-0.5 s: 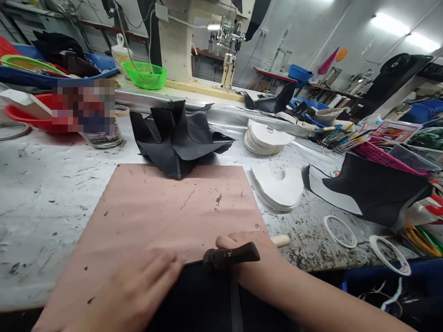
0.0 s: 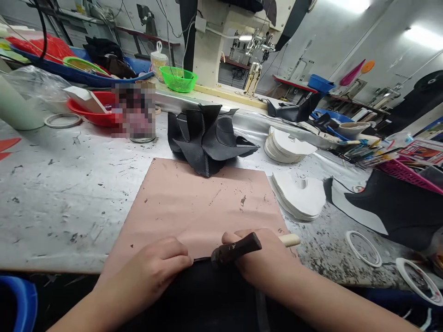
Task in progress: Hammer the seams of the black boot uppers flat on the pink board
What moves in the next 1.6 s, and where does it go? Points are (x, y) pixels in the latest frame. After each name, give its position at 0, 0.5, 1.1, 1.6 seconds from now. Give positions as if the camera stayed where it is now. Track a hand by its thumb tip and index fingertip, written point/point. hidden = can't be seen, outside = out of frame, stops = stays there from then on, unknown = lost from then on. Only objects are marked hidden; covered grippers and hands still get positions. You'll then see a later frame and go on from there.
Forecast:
wooden-handled hammer: (249, 247) (233, 250) (229, 249) (222, 244)
black boot upper with taped seam: (215, 298) (201, 302) (186, 304) (187, 303)
left hand: (182, 260)/(194, 268) (172, 260)/(182, 268) (164, 261)/(176, 271) (158, 275)/(172, 277)
right hand: (237, 250)/(229, 256) (219, 249)/(214, 259) (205, 250)/(202, 262) (199, 247)/(194, 254)

